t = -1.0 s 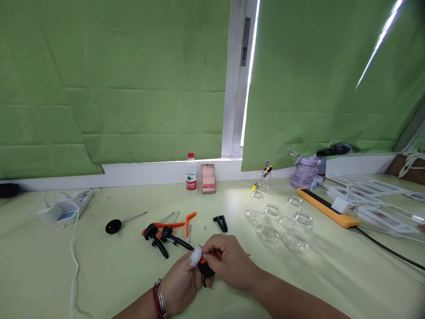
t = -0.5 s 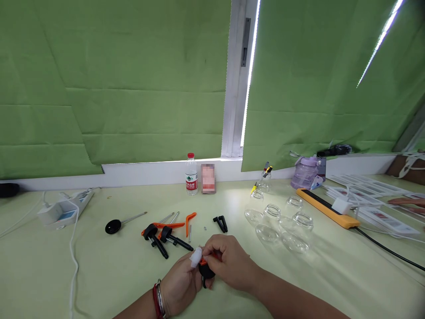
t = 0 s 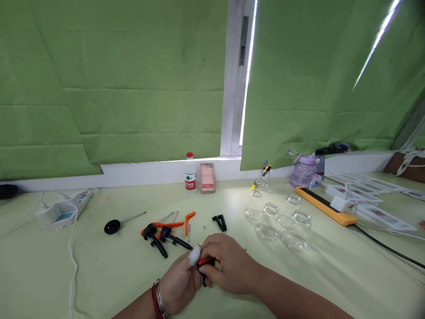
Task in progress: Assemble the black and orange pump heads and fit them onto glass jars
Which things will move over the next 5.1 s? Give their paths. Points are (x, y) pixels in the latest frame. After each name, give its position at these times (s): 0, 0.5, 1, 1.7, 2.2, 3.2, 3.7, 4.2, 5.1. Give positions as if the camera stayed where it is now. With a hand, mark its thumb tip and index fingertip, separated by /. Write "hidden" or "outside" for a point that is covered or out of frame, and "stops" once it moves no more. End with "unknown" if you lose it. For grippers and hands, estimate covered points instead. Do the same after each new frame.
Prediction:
black pump head with orange lever: (205, 265) (202, 264) (199, 262) (186, 241) (187, 242) (181, 236) (186, 241) (184, 242) (183, 237)
black plastic nozzle: (218, 222) (218, 222) (218, 222) (218, 221) (218, 222) (207, 243) (211, 245) (211, 246) (204, 250)
left hand: (201, 243)/(212, 258) (217, 273)/(216, 264) (217, 274)/(218, 257) (195, 237)/(196, 237) (196, 237)/(198, 239) (187, 230)/(190, 232) (197, 248)/(192, 236) (197, 246)/(191, 235) (193, 250)/(181, 226)
right hand: (205, 271)/(203, 267) (210, 274)/(200, 265) (205, 281)/(196, 273) (223, 228)/(220, 222) (222, 225)/(222, 227) (213, 247)/(213, 246) (214, 248)/(208, 249) (213, 251)/(208, 251) (205, 252)/(193, 248)

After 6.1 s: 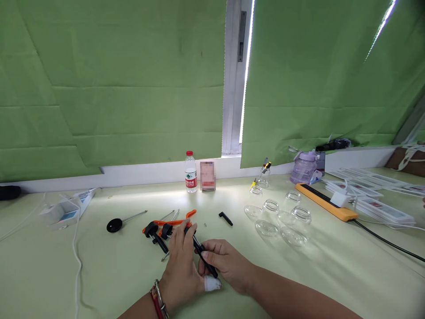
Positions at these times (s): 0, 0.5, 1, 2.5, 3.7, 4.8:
black pump head with orange lever: (191, 234) (191, 236) (196, 246) (197, 268) stops
small metal screw: (205, 224) (205, 224) (205, 224) (205, 224) (209, 237) (203, 248)
left hand: (211, 274)/(197, 225) (213, 275)/(200, 228) (211, 276)/(203, 229) (201, 248)/(201, 249) (201, 249)/(203, 249) (201, 250)/(203, 252)
right hand: (201, 252)/(201, 264) (201, 257)/(199, 264) (202, 259)/(197, 264) (211, 232)/(207, 235) (212, 240)/(209, 242) (207, 248)/(204, 247)

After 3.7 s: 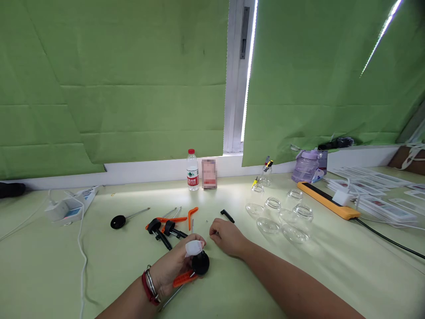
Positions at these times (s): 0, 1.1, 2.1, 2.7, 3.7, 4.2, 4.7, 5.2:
small metal screw: (211, 233) (206, 242) hidden hidden hidden hidden hidden hidden
right hand: (214, 236)/(211, 238) (209, 243)/(207, 243) (203, 257)/(202, 252) (203, 259)/(201, 251) (204, 258)/(201, 250) (205, 257)/(201, 250) (205, 259)/(202, 250) (205, 264)/(202, 248)

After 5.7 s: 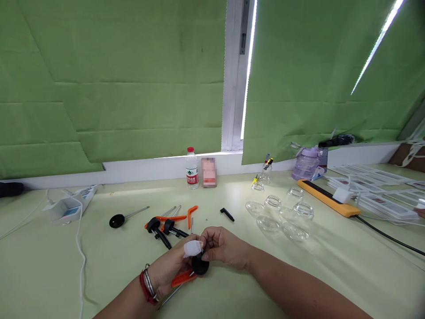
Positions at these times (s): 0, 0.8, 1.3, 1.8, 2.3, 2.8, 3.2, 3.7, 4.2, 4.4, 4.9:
left hand: (204, 243)/(203, 250) (204, 244)/(205, 248) (203, 243)/(202, 250) (203, 243)/(204, 248) (203, 243)/(203, 249) (203, 243)/(203, 249) (202, 243)/(201, 250) (201, 243)/(203, 249) (202, 241)/(203, 248) (201, 240)/(203, 248) (196, 230)/(208, 248)
right hand: (204, 262)/(202, 248) (203, 262)/(198, 251) (203, 262)/(201, 249) (203, 262)/(200, 248) (203, 262)/(200, 247) (203, 262)/(201, 249) (203, 261)/(201, 249) (202, 262)/(200, 250) (203, 262)/(201, 251) (202, 261)/(200, 250) (205, 249)/(203, 241)

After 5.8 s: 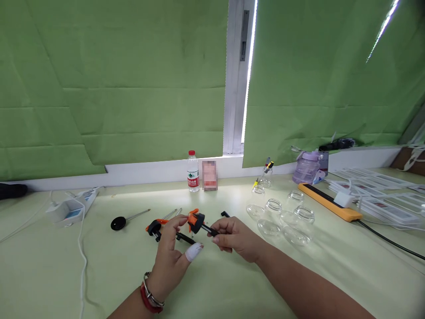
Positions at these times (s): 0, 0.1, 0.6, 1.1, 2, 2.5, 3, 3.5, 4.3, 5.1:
black pump head with orange lever: (197, 222) (196, 219) (147, 216) (134, 230) stops
black plastic nozzle: (212, 232) (214, 231) (166, 232) (146, 243) stops
black pump cap with metal tube: (119, 223) (119, 223) (119, 223) (119, 223) (116, 225) (117, 223) (95, 217) (138, 210) (192, 234) (197, 227)
orange plastic lever: (191, 214) (191, 214) (191, 214) (191, 214) (191, 214) (191, 214) (184, 214) (217, 208) (224, 218) (211, 224)
thin metal pin: (193, 229) (193, 229) (193, 229) (193, 229) (193, 229) (193, 229) (204, 222) (215, 215) stops
left hand: (199, 245)/(188, 221) (200, 245)/(189, 220) (152, 217)/(150, 205) (138, 227)/(136, 220) (117, 224)/(107, 220) (124, 223)/(121, 218) (106, 217)/(94, 215) (148, 212)/(147, 198) (202, 234)/(201, 228) (210, 243)/(207, 229)
right hand: (212, 240)/(208, 238) (211, 239)/(208, 238) (206, 251)/(199, 240) (229, 215)/(227, 212) (232, 217)/(229, 214) (199, 229)/(193, 232) (185, 221)/(186, 223) (223, 212)/(225, 211) (230, 223)/(226, 226) (222, 234)/(218, 234)

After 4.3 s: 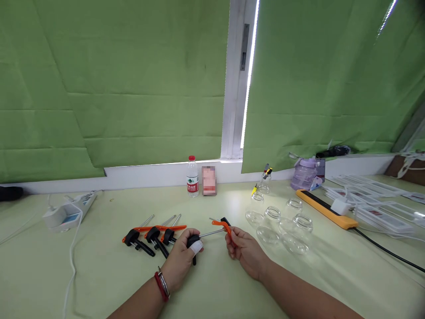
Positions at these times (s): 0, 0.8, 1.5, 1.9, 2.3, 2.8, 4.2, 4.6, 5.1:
black plastic nozzle: (225, 222) (225, 222) (225, 222) (225, 222) (223, 217) hidden (221, 205) stops
black pump cap with metal tube: (193, 243) (199, 240) (202, 244) (201, 246) (198, 243) (198, 242) (201, 241) stops
orange plastic lever: (224, 226) (213, 239) (209, 246) (208, 248) (209, 244) (208, 244) (210, 242) (211, 243) (202, 244)
thin metal pin: (214, 220) (214, 220) (214, 220) (214, 220) (214, 220) (214, 219) (203, 231) (202, 233) (199, 238)
left hand: (202, 242)/(201, 235) (210, 251)/(207, 236) (214, 261)/(213, 245) (200, 236)/(211, 241) (198, 233)/(208, 238) (198, 233)/(207, 239) (198, 232)/(210, 237) (200, 234)/(210, 239) (199, 233)/(205, 241)
right hand: (230, 231)/(226, 233) (222, 242)/(218, 241) (219, 250)/(216, 249) (218, 253)/(215, 250) (229, 230)/(220, 225) (222, 216)/(218, 219) (208, 226)/(205, 225) (205, 228)/(204, 226) (203, 238)/(200, 240)

